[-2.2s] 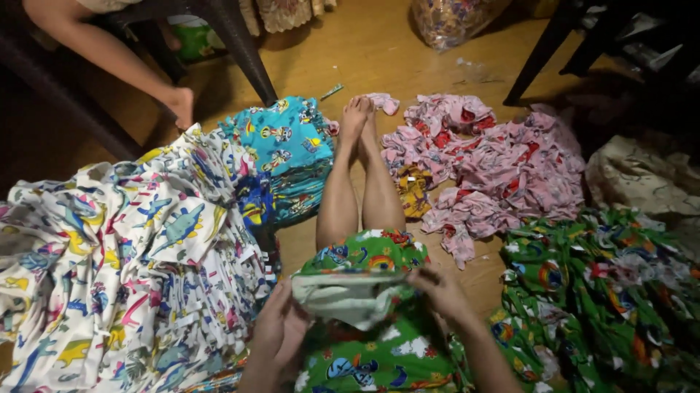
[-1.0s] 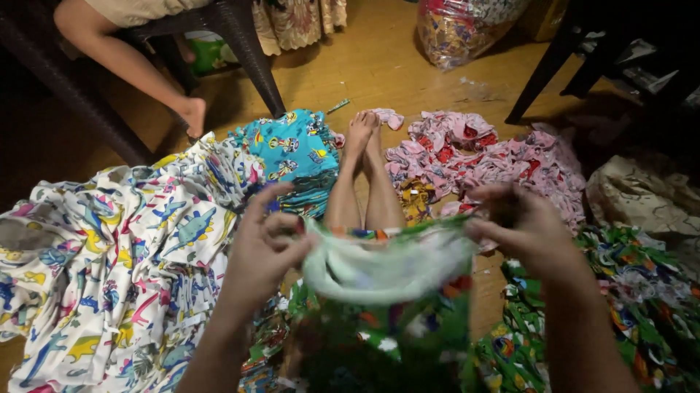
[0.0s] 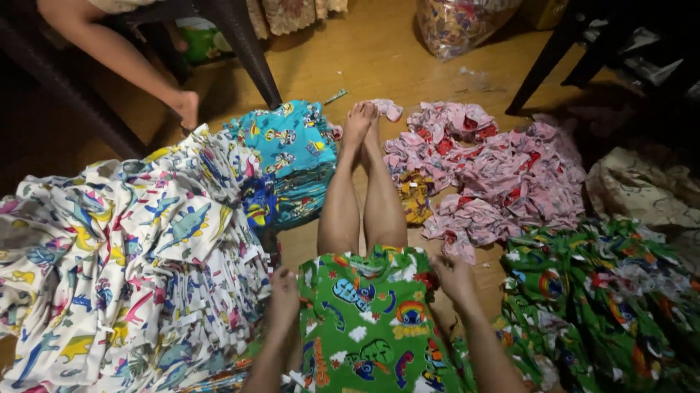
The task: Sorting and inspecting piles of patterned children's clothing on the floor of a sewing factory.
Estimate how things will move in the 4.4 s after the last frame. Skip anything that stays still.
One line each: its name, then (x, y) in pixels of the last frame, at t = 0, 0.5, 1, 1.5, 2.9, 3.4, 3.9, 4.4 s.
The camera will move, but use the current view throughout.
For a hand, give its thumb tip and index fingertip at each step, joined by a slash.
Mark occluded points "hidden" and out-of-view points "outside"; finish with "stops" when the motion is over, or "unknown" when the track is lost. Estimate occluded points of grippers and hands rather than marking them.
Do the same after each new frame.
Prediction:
green cartoon-print shirt: (370, 325) (365, 315) (376, 317) (396, 321) (367, 268) stops
green cartoon-print shirt: hidden hidden hidden hidden (336, 309) (337, 311) (356, 321) (365, 326)
left hand: (291, 276)/(290, 272) (283, 269)/(296, 286) (353, 275)/(344, 256) (358, 292)/(352, 277) (330, 296)/(320, 269) (289, 291)/(279, 272) (347, 319)/(334, 304) (317, 301)/(325, 300)
right hand: (434, 266)/(430, 273) (437, 245)/(444, 243) (407, 268)/(407, 250) (429, 273)/(425, 252) (459, 319)/(437, 296) (389, 323)/(394, 315) (382, 312)/(376, 282) (419, 291)/(410, 296)

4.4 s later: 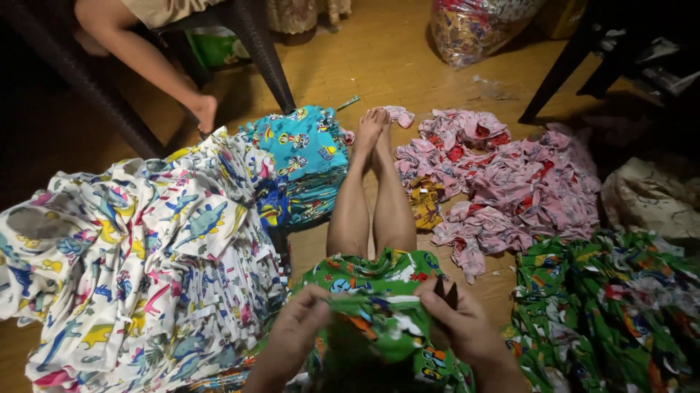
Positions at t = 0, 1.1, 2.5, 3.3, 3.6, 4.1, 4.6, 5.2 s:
green cartoon-print shirt: (374, 333) (356, 313) (398, 332) (382, 346) (386, 340) (385, 332) (380, 328) (357, 311)
black thread snips: (445, 295) hidden hidden (436, 304) (449, 295) (442, 291) (435, 288) (413, 308)
left hand: (327, 307)/(334, 306) (374, 337)/(365, 296) (375, 358)/(364, 363) (344, 313)/(347, 331) (356, 331)/(354, 302) (361, 321)/(365, 314) (348, 326)/(361, 325) (359, 316)/(328, 280)
right hand: (428, 299)/(419, 304) (389, 306)/(395, 282) (449, 291)/(446, 274) (414, 322)/(419, 316) (427, 304)/(425, 298) (412, 303)/(407, 290) (420, 290)/(404, 291) (401, 323)/(404, 290)

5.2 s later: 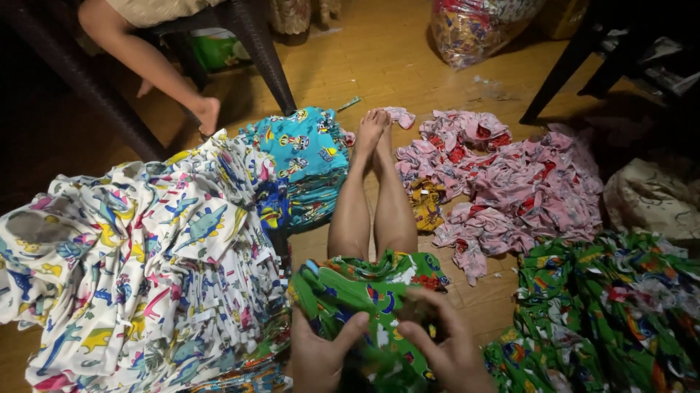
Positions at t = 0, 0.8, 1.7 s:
green cartoon-print shirt: (359, 317) (361, 318) (373, 323)
left hand: (361, 321)/(330, 285) (369, 328)/(345, 294) (388, 341)/(368, 307)
right hand: (403, 329)/(406, 294) (402, 335)/(400, 317) (422, 326)/(418, 302)

